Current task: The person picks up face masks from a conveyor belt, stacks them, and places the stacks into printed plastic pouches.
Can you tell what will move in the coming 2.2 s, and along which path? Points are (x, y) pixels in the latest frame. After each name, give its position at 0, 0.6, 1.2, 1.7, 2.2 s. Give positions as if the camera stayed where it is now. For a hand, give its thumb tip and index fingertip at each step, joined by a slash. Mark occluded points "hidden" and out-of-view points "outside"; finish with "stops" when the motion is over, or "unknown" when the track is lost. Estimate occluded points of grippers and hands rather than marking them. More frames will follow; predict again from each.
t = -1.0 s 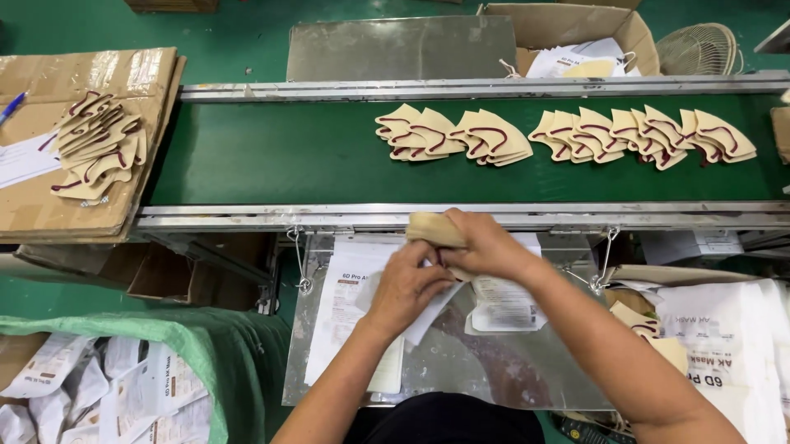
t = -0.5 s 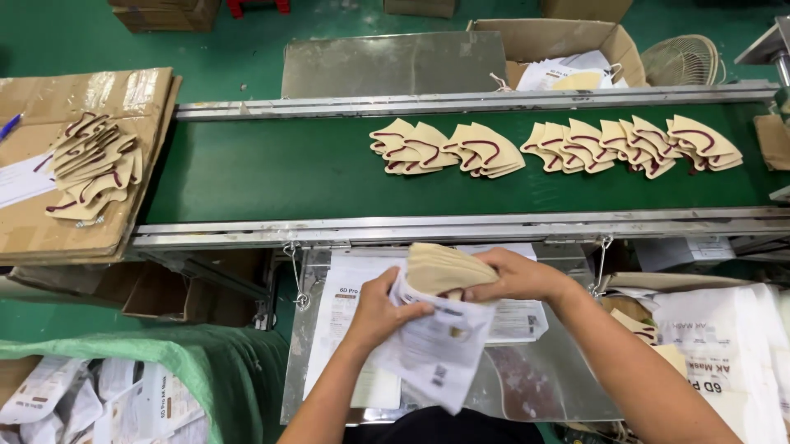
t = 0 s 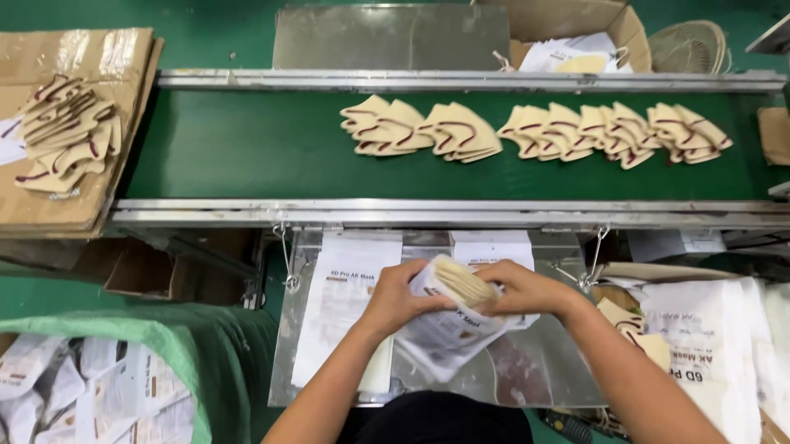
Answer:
white printed plastic pouch: (447, 329) (428, 310) (431, 297) (425, 299) (438, 290)
left hand: (454, 302)/(439, 276) (427, 284)/(426, 286) (441, 266)/(436, 262) (429, 264)/(423, 262) (421, 251)/(409, 245)
right hand: (478, 313)/(461, 296) (451, 295)/(446, 273) (438, 285)/(441, 278) (434, 288)/(439, 282) (525, 292)/(527, 300)

